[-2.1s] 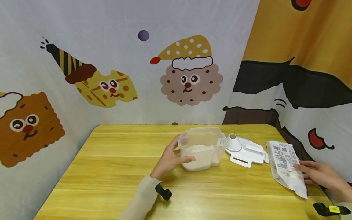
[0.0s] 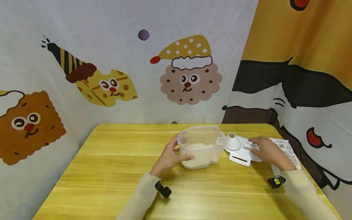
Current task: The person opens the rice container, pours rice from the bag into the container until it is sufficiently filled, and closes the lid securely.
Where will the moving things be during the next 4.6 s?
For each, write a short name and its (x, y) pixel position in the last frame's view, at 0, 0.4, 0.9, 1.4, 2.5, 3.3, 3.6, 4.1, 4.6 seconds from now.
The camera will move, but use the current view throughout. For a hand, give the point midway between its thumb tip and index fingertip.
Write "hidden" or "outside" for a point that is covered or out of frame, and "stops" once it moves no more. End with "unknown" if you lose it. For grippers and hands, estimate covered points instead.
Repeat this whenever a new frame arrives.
clear plastic rice container: (201, 147) (201, 148) (201, 148) (201, 147) (201, 148) (200, 151) (199, 153) (199, 156) (199, 158)
white lid with spout and latches: (243, 149) (242, 149) (242, 149) (242, 141) (241, 127) (220, 129) (212, 131) (203, 135) (199, 138)
right hand: (251, 147) (250, 148) (251, 147) (255, 140) (255, 127) (235, 127) (227, 127) (217, 129) (210, 132)

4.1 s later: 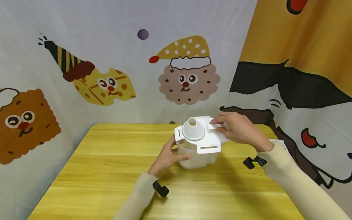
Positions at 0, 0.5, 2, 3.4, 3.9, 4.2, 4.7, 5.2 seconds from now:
white lid with spout and latches: (202, 134) (197, 138) stops
right hand: (215, 128) (208, 131) (201, 140) (200, 144) (201, 143) (201, 143) (204, 139) (208, 139)

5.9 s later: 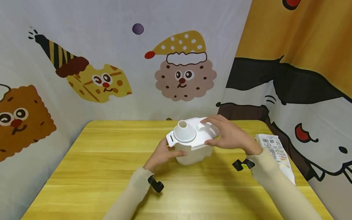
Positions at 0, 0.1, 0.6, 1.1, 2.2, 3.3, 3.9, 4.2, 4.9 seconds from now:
clear plastic rice container: (194, 155) (194, 154) (194, 157) (193, 157) (193, 157) (193, 160) stops
left hand: (185, 143) (185, 144) (187, 147) (186, 146) (187, 148) stops

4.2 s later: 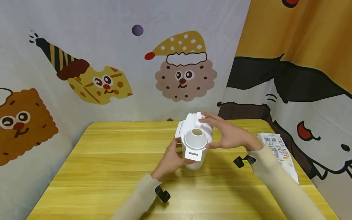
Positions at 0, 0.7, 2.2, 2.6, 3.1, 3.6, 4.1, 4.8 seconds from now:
right hand: (204, 135) (204, 135) (198, 144) (198, 143) (199, 143) (197, 143) (199, 142) (202, 141)

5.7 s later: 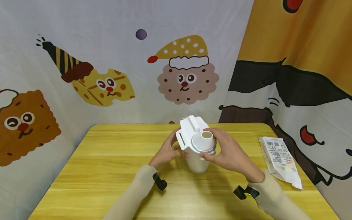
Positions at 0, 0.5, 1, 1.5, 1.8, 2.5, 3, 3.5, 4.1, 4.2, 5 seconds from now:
right hand: (203, 144) (208, 142) (211, 140) (210, 140) (211, 140) (213, 138) (212, 138) (213, 137) (213, 136) stops

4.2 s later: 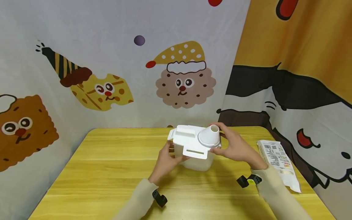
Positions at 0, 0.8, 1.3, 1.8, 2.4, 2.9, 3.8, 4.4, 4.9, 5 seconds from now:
right hand: (211, 138) (212, 137) (213, 137) (213, 133) (215, 132) (213, 138) (201, 151) (201, 155) stops

